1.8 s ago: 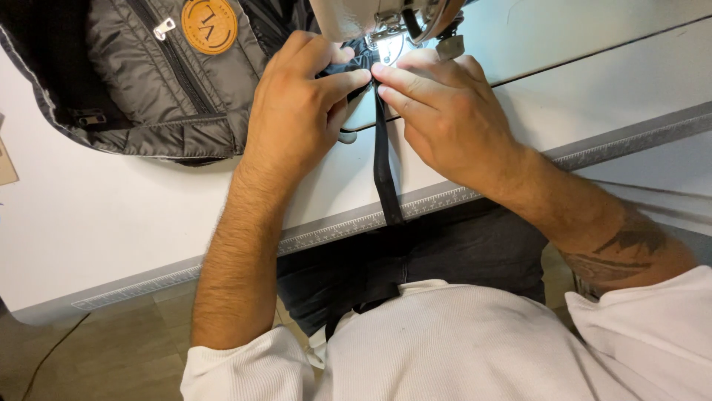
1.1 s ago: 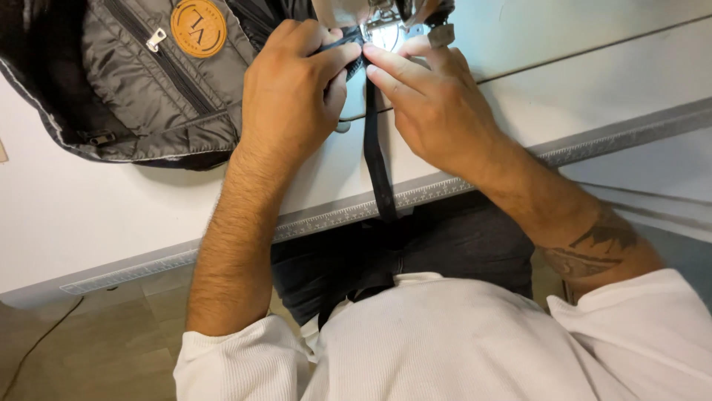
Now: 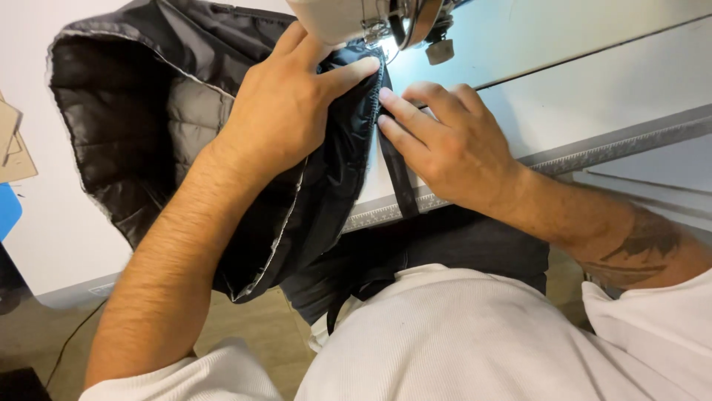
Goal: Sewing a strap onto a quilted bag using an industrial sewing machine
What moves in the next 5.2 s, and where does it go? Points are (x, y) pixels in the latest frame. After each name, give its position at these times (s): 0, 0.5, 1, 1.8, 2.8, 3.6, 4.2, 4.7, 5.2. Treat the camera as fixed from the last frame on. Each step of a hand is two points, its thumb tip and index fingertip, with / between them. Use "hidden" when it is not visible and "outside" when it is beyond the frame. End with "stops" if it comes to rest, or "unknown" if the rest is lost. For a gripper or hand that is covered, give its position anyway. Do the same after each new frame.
black quilted bag: (206, 128) (195, 112) (192, 110) (201, 108) (201, 112) (215, 145) (225, 140) stops
long black strap: (400, 180) (386, 186) (384, 177) (384, 179) (383, 180) (403, 181) (396, 187) (390, 185) (398, 182)
left hand: (335, 88)/(372, 63) (340, 85)/(379, 71) (339, 89)/(381, 73) (339, 80)/(365, 67) (337, 85)/(362, 71) (338, 107)/(366, 70) (322, 107)/(379, 80) (329, 109)/(375, 84) (327, 111)/(378, 78)
right hand: (398, 121)/(386, 115) (382, 140)/(375, 134) (412, 98)/(399, 88) (402, 83)/(380, 75) (400, 89)/(381, 76) (410, 93)/(391, 93) (401, 167)/(392, 157) (416, 138)/(405, 123) (398, 107)/(384, 95)

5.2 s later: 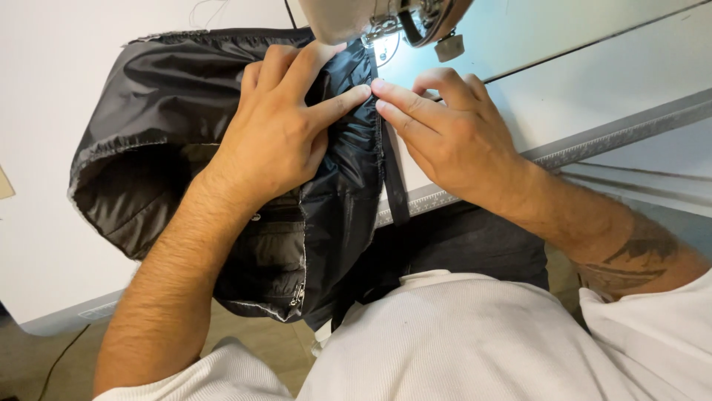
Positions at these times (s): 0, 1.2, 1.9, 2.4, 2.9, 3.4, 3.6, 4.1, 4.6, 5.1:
black quilted bag: (217, 156) (227, 175) (243, 174) (243, 167) (242, 162) (238, 153) (243, 147) (248, 144) (245, 147) (233, 137)
long black strap: (396, 189) (411, 196) (413, 202) (412, 197) (418, 199) (426, 192) (425, 189) (416, 196) stops
left hand: (319, 120)/(370, 84) (346, 186)/(381, 164) (360, 168)/(362, 170) (363, 169)/(364, 169) (361, 162)/(367, 155) (355, 135)/(364, 129) (368, 157)/(383, 143) (360, 154)/(354, 168) (359, 154)/(355, 164) (348, 135)/(349, 143)
right hand: (392, 113)/(378, 101) (421, 200)/(414, 191) (431, 161)/(427, 135) (392, 122)/(383, 112) (401, 107)/(385, 102) (411, 139)/(413, 145) (435, 187)/(427, 180) (427, 206)/(425, 199) (411, 131)/(390, 118) (401, 120)/(384, 100)

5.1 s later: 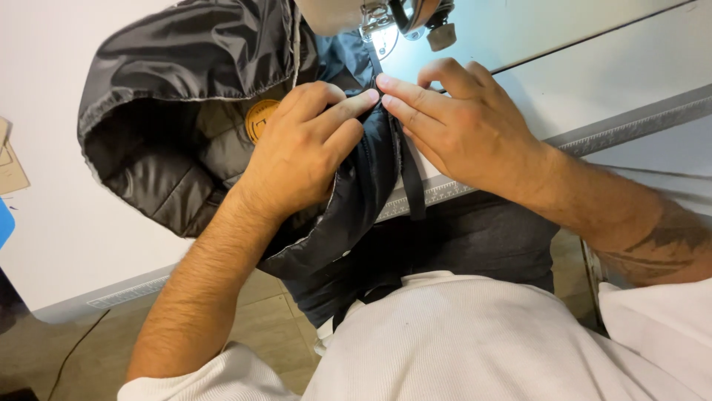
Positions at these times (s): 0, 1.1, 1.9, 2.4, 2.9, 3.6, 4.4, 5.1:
black quilted bag: (234, 128) (222, 115) (220, 115) (204, 97) (202, 98) (196, 100) (196, 96) (192, 78)
left hand: (347, 126)/(347, 135) (362, 146)/(349, 149) (364, 142)/(348, 152) (357, 110)/(345, 107) (361, 120)/(346, 131) (367, 144)/(363, 133) (358, 125)/(364, 109) (358, 137)/(357, 141)
right hand: (400, 112)/(382, 92) (414, 210)/(411, 201) (401, 117)/(382, 97) (397, 92)/(377, 77) (410, 192)/(404, 182) (414, 104)/(393, 96) (399, 95)/(378, 88) (397, 150)/(394, 151)

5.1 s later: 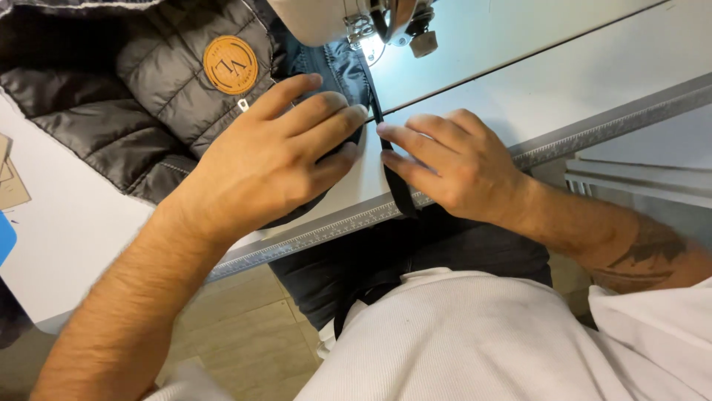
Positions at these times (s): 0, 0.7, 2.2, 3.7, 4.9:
black quilted bag: (189, 89) (190, 84) (186, 95) (184, 73) (183, 78)
long black strap: (398, 187) (376, 175) (399, 186) (357, 177) (361, 183)
left hand: (352, 141)/(352, 145) (338, 136)/(354, 115) (350, 110)/(343, 105) (322, 116)/(312, 118) (332, 120)/(333, 106)
right hand: (391, 153)/(388, 154) (386, 196)/(377, 189) (387, 91)/(364, 79) (365, 175)/(358, 160) (382, 97)/(361, 89)

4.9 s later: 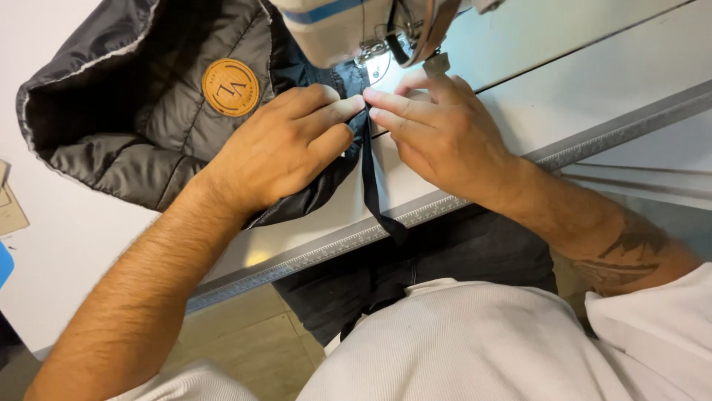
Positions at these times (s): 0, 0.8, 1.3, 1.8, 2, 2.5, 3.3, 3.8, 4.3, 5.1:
black quilted bag: (195, 106) (203, 116) (180, 95) (191, 106) (201, 114) (205, 112) (195, 119) (210, 128) (193, 125) (216, 123)
long black strap: (373, 203) (408, 202) (408, 191) (387, 197) (385, 204) (378, 209) (381, 208) (405, 206) (418, 202) (377, 209)
left hand: (344, 142)/(342, 128) (353, 122)/(347, 122) (321, 132)/(327, 126) (337, 133)/(334, 131) (342, 125)/(335, 134) (343, 129)/(329, 137) (348, 135)/(345, 131) (359, 128)/(355, 131) (358, 179)/(368, 151) (356, 145)/(344, 155)
right hand: (391, 117)/(370, 110) (393, 110)/(380, 108) (385, 124)/(387, 134) (381, 170)/(375, 167) (378, 180)/(372, 175) (383, 198)/(366, 181) (383, 121)/(366, 107) (396, 105)/(371, 94) (384, 127)/(385, 117) (382, 206)/(379, 201)

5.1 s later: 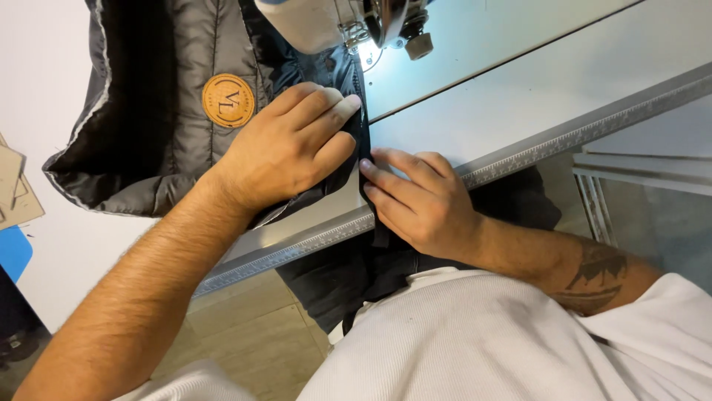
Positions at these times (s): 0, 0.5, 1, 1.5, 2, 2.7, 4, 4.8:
black quilted bag: (206, 111) (203, 113) (204, 109) (209, 116) (216, 127) (200, 114) (213, 122) (208, 127)
long black strap: (367, 195) (363, 195) (379, 192) (388, 190) (410, 184) (380, 190) (374, 195) (399, 197)
left hand: (344, 132)/(334, 142) (337, 117)/(336, 121) (342, 120)/(332, 134) (349, 118)/(345, 127) (347, 96)/(348, 113) (327, 124)/(317, 139) (344, 117)/(338, 137) (340, 125)/(348, 110)
right hand: (371, 192)/(370, 188) (371, 192)/(366, 185) (378, 106)/(362, 102) (385, 102)/(361, 95) (386, 95)/(359, 79) (387, 190)/(383, 184) (381, 115)/(361, 101) (375, 127)/(376, 126)

